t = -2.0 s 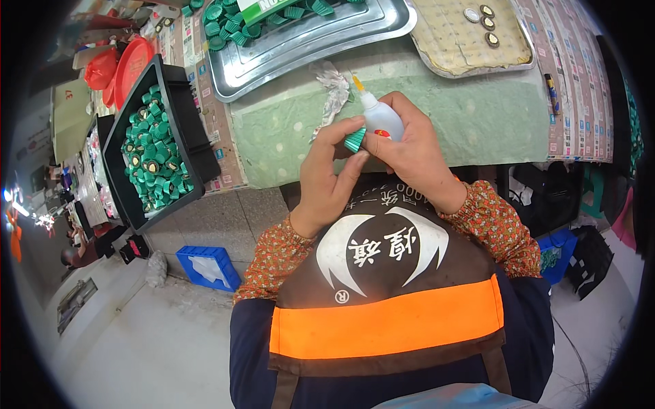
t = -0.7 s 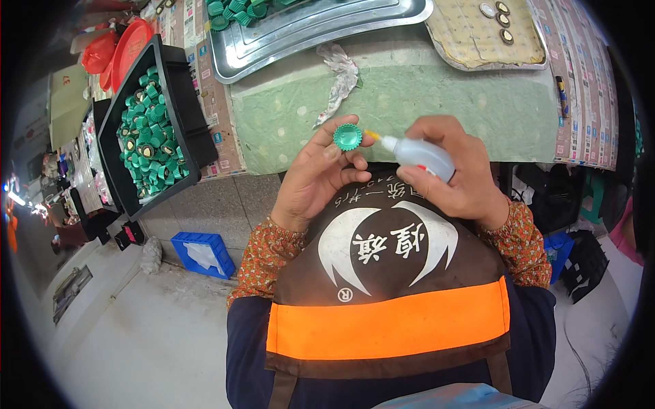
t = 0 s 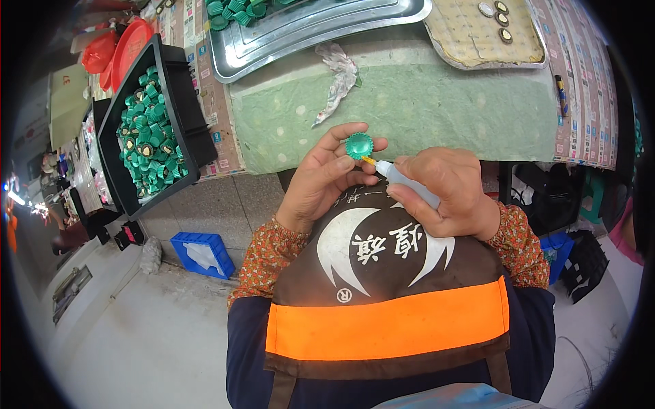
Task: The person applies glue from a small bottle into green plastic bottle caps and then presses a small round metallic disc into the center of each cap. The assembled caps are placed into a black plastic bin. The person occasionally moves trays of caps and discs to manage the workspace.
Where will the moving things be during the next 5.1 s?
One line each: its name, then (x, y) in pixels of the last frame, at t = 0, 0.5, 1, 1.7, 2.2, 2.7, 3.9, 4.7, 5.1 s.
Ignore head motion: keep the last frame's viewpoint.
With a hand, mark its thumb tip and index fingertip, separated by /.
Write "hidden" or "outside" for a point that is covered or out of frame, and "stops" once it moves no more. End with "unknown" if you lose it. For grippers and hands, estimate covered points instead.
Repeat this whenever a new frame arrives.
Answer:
small white glue bottle with yellow nozzle: (409, 184) (409, 183) (411, 161) (378, 101) (385, 101) stops
green ribbed plastic cap: (359, 146) (360, 147) (352, 146) (310, 128) (316, 122) (331, 129) (352, 141) (356, 148) (360, 146)
round dark disc with gold center: (506, 36) (506, 36) (506, 36) (506, 36) (504, 35) (461, 93) (366, 145) stops
left hand: (352, 157)/(362, 124) (354, 159)/(365, 128) (339, 154)/(355, 139) (317, 143)/(299, 116) (318, 137)/(310, 108) (326, 141)/(329, 115) (342, 147)/(358, 123) (348, 151)/(364, 129) (351, 150)/(366, 128)
right hand: (394, 190)/(402, 173) (392, 189)/(402, 173) (399, 171)/(406, 144) (380, 105)/(384, 87) (508, 40)/(509, 30) (470, 91)/(473, 89) (379, 163)/(369, 132) (380, 166)/(369, 138) (380, 165)/(371, 133)

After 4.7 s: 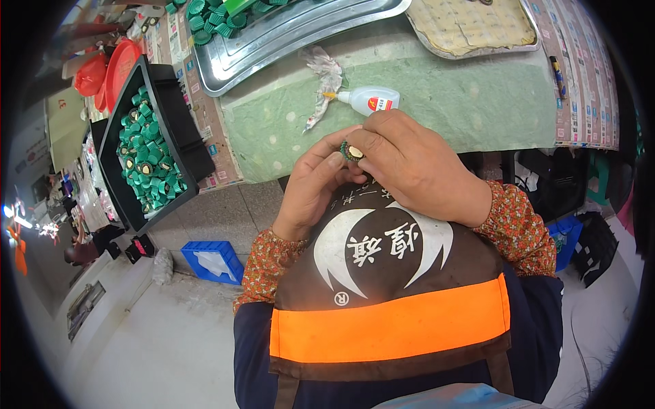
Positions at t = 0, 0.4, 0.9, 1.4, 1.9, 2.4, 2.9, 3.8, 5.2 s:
left hand: (340, 154)/(356, 130) (343, 154)/(358, 128) (349, 154)/(359, 128) (350, 156)/(353, 131) (353, 157)/(353, 146) (351, 151)/(352, 142) (348, 151)/(353, 148) (350, 156)/(350, 136) (365, 166)/(361, 127)
right hand: (373, 167)/(358, 141) (373, 166)/(359, 136) (373, 163)/(361, 140) (370, 164)/(372, 140) (367, 165)/(373, 150) (365, 161)/(377, 150) (371, 143)/(369, 155) (363, 160)/(365, 158) (364, 141)/(367, 156)

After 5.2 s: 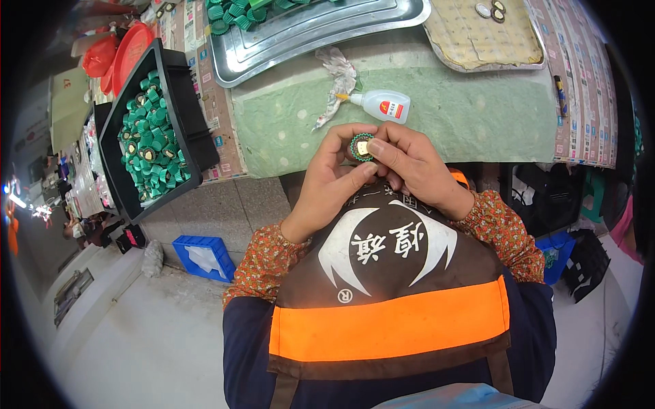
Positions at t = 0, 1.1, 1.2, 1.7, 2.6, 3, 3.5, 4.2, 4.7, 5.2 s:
small white glue bottle with yellow nozzle: (385, 105) (392, 111) (396, 107) (388, 122) (410, 174) (409, 178) (409, 177) (410, 170) (408, 114) (385, 105)
green ribbed plastic cap: hidden (243, 31) (284, 55) (364, 132) (353, 138) (357, 143) (360, 148) (351, 152) (321, 142) (298, 134)
left hand: (372, 167)/(371, 129) (242, 35)/(235, 31) (280, 58)/(269, 53) (359, 137)/(363, 118) (337, 143)/(357, 117) (344, 149)/(362, 121) (345, 151)/(366, 133) (340, 154)/(350, 143) (326, 157)/(307, 130) (300, 148)/(286, 120)
right hand: (374, 143)/(375, 158) (389, 123)/(384, 91) (373, 122)/(378, 91) (386, 132)/(377, 103) (395, 183)/(400, 156) (396, 185)/(400, 164) (396, 183)/(402, 164) (398, 175)/(403, 155) (402, 109)/(404, 100) (438, 55)/(440, 44)

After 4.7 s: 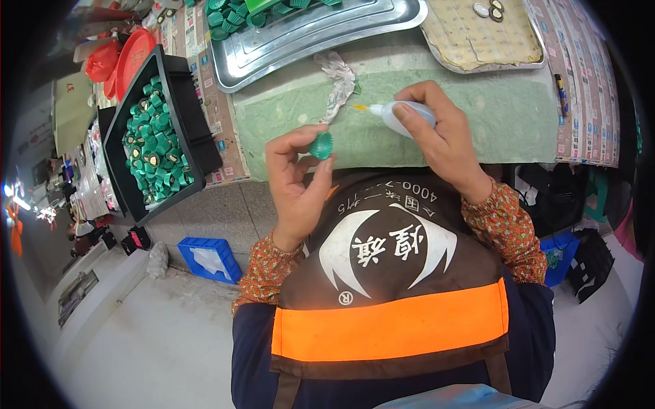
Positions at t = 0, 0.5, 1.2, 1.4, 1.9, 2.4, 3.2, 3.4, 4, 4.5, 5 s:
small white glue bottle with yellow nozzle: (406, 117) (384, 109) stops
green ribbed plastic cap: (321, 146) (298, 138) (328, 135) (344, 137) (343, 143) (351, 144) (354, 154) (356, 155) (356, 159) (365, 164) (359, 163)
round dark disc with gold center and silver back: (481, 10) (481, 10) (457, 96) (448, 108) (448, 106) (445, 106) (362, 158) (362, 157) (361, 164) (365, 168) (359, 164)
left hand: (326, 160)/(307, 134) (301, 152)/(287, 124) (319, 141)/(332, 117) (331, 143)/(345, 119) (330, 149)/(345, 126) (336, 150)/(351, 125) (346, 159)/(361, 135) (347, 159)/(362, 135) (361, 164)/(366, 140) (362, 170)/(360, 153) (361, 164)/(357, 151)
right hand: (400, 112)/(404, 103) (437, 57)/(438, 46) (468, 97)/(462, 87) (464, 116)/(463, 103) (451, 115)/(463, 104) (447, 121)/(451, 101) (375, 175)/(367, 145) (376, 175)/(368, 147) (375, 175)/(372, 153) (372, 174)/(382, 166) (378, 157)/(378, 162)

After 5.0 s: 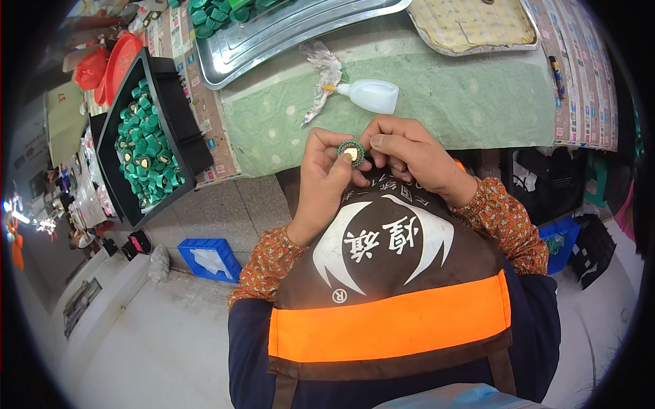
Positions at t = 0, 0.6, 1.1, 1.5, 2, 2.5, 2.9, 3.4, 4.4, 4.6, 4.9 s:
small white glue bottle with yellow nozzle: (372, 96) (372, 96) (370, 94) (360, 94) (372, 101) (380, 113) (375, 124) (405, 172) (396, 175) (395, 173) (406, 134)
green ribbed plastic cap: hidden hidden hidden (241, 20) (338, 110) (358, 136) (350, 136) (339, 134) (348, 143) (344, 144) (329, 140)
left hand: (353, 154)/(348, 141) (340, 152)/(335, 138) (176, 90)/(181, 75) (241, 22)/(226, 24) (341, 115)/(333, 102) (352, 146)/(359, 121) (340, 141)/(354, 121) (322, 141)/(345, 113) (333, 147)/(353, 128) (328, 146)/(347, 136) (322, 147)/(325, 129)
right hand: (369, 145)/(370, 151) (356, 154)/(359, 149) (387, 107)/(382, 81) (374, 110)/(358, 74) (355, 119)/(355, 85) (365, 126)/(366, 102) (366, 136)/(365, 99) (389, 181)/(390, 148) (382, 179)/(386, 161) (381, 178)/(385, 158) (394, 140)/(399, 120)

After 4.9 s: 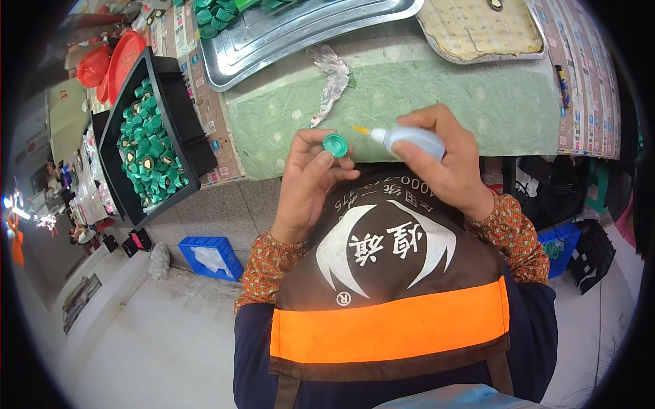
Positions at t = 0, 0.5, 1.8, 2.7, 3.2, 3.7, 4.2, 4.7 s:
small white glue bottle with yellow nozzle: (412, 142) (384, 107) (381, 98) stops
green ribbed plastic cap: (335, 145) (308, 136) (311, 130) (327, 147) (340, 139) (344, 145) (349, 152) (348, 157)
round dark disc with gold center: (495, 4) (495, 4) hidden (453, 105) (450, 101) (355, 152) (353, 154) (353, 161)
left hand: (328, 152)/(331, 134) (316, 151)/(295, 124) (310, 142)/(306, 114) (316, 155)/(329, 128) (327, 148)/(340, 123) (332, 150)/(348, 124) (338, 153)/(354, 130) (351, 159)/(358, 137)
right hand: (400, 147)/(406, 127) (377, 107)/(383, 92) (462, 97)/(462, 82) (458, 119)/(461, 97) (451, 115)/(459, 93) (371, 168)/(358, 136) (370, 170)/(357, 144) (368, 171)/(356, 147)

